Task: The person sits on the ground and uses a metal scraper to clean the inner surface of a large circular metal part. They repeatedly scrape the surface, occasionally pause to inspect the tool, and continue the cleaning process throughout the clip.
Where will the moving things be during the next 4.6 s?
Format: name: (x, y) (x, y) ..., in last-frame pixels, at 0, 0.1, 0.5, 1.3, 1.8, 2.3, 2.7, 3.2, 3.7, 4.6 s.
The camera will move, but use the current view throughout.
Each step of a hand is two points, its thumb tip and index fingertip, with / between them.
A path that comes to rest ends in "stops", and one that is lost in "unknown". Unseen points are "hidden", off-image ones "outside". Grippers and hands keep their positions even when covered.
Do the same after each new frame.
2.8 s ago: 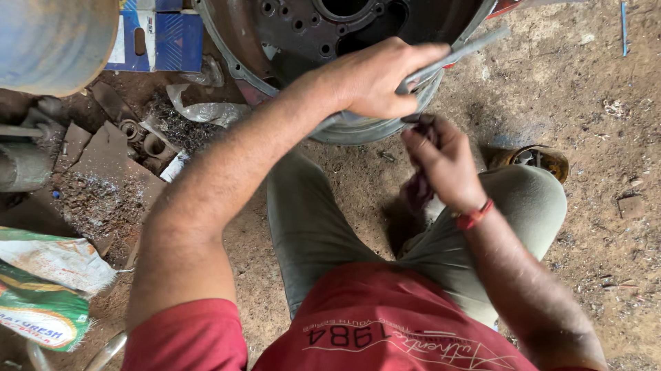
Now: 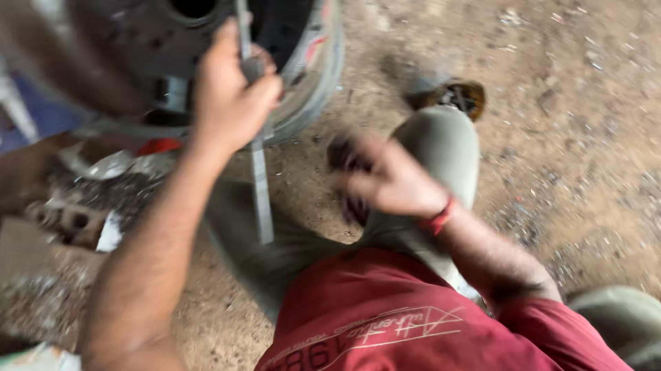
metal tap wrench with two rod handles: (253, 78) (261, 78) (262, 86) (276, 115) (253, 109) (248, 89) (227, 95) (202, 103) (230, 87) (258, 69)
dark maroon rag: (353, 180) (473, 81) (498, 104) hidden hidden hidden hidden hidden hidden hidden
left hand: (275, 78)/(263, 30) (272, 83)/(278, 22) (284, 97)/(297, 45) (276, 81)/(266, 67) (284, 146)/(243, 119) (122, 123)/(105, 113) (174, 144)/(157, 129) (265, 240)/(254, 228) (261, 220)/(249, 208) (276, 169)/(234, 164)
right hand: (349, 177)/(344, 151) (483, 81)/(489, 64) (497, 98)/(510, 76) (309, 144)/(332, 145) (249, 66)/(214, 87) (230, 74)/(254, 54) (275, 95)/(261, 98) (241, 118)/(220, 129) (234, 63)/(248, 60) (304, 28)/(320, 25)

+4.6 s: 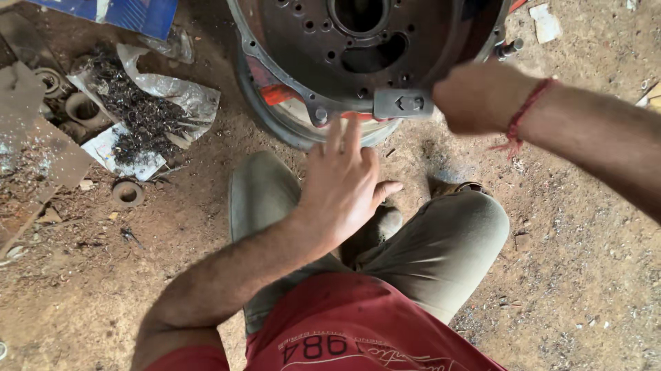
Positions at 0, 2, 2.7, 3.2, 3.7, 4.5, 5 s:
metal tap wrench with two rod handles: (403, 103) hidden (414, 113) (407, 127) (399, 120) (410, 122) (421, 124)
left hand: (391, 190)/(352, 160) (382, 182)/(367, 179) (365, 91)/(349, 63) (396, 212)/(397, 203) (418, 50)/(405, 46) (407, 71)/(372, 77) (374, 204)/(367, 196)

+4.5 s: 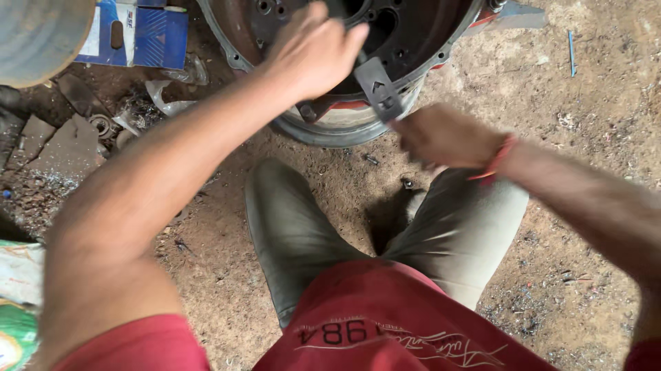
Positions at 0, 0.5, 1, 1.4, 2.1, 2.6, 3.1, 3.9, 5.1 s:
metal tap wrench with two rod handles: (379, 90) (376, 89) (375, 84) (374, 81) (367, 84) (380, 78) (358, 91) (378, 96) (364, 83)
left hand: (363, 39)/(333, 55) (357, 181)/(348, 174) unknown
right hand: (390, 122)/(408, 147) (398, 84)/(392, 50) (357, 156)/(370, 170) (383, 68)/(387, 40) (354, 209)/(364, 210) (439, 82)/(469, 98) (346, 223)/(350, 219) (369, 169)/(377, 179) (399, 26)/outside

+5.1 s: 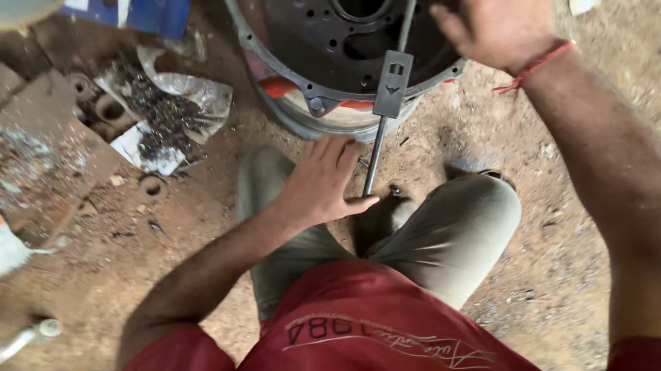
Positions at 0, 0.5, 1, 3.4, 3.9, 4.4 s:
metal tap wrench with two rod handles: (393, 83) (391, 96) hidden (386, 89) (385, 84) (375, 81)
left hand: (373, 200)/(361, 152) (287, 89)/(261, 88) (460, 89)/(493, 71) unknown
right hand: (434, 31)/(444, 4) (463, 116)/(473, 122) (322, 147)/(319, 151) (424, 125)/(438, 161) (417, 130)/(433, 163) (401, 126)/(415, 153)

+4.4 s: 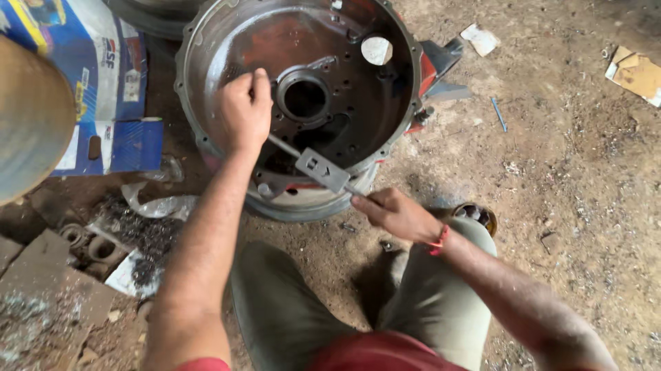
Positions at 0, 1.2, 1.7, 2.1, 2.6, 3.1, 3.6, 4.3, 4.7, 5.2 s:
metal tap wrench with two rod handles: (322, 171) (344, 179) (342, 175) (341, 171) (350, 183) (365, 196) (333, 171) (337, 168) (339, 165) (359, 201)
left hand: (267, 72)/(269, 97) (423, 237)/(418, 224) (414, 165)/(422, 138) (288, 162)/(284, 159) (374, 240)/(369, 240) (433, 196)/(435, 178) (355, 124)/(344, 119) (395, 276)/(404, 273) (342, 143)/(321, 142) (375, 243)/(376, 242)
right hand: (356, 203)/(379, 222) (250, 171)/(253, 141) (261, 242)/(260, 225) (404, 227)/(394, 223) (284, 145)/(306, 133) (252, 139)/(272, 131) (326, 269)/(333, 259) (306, 166)/(312, 160) (360, 243)/(371, 218) (301, 164)/(304, 159)

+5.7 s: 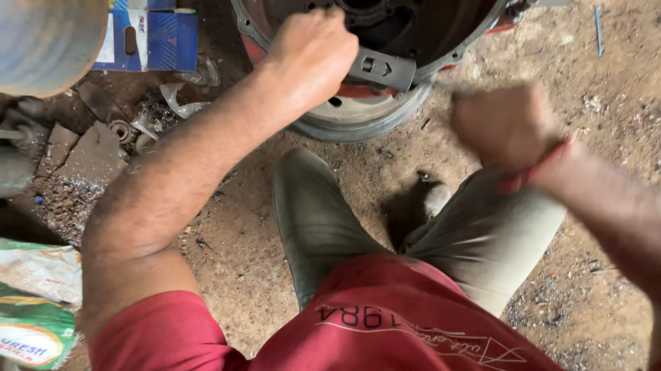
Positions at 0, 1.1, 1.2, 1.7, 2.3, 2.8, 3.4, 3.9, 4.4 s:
metal tap wrench with two rod handles: (381, 69) (398, 43) (373, 43) (427, 57) (383, 67) (384, 89) (399, 81) (390, 76) (410, 65)
left hand: (329, 68)/(330, 64) (373, 130)/(378, 134) (364, 115)/(370, 123) (368, 134)/(371, 135) (350, 85)/(360, 94) (347, 94)/(348, 98) (361, 87)/(363, 91) (367, 91)/(377, 70) (384, 70)/(402, 23)
right hand: (432, 124)/(471, 124) (326, 95)/(327, 74) (358, 127)/(346, 99) (356, 105)/(356, 91) (372, 103)/(371, 75) (378, 77)/(368, 65) (381, 62)/(369, 50) (424, 71)/(419, 52) (433, 90)/(425, 90)

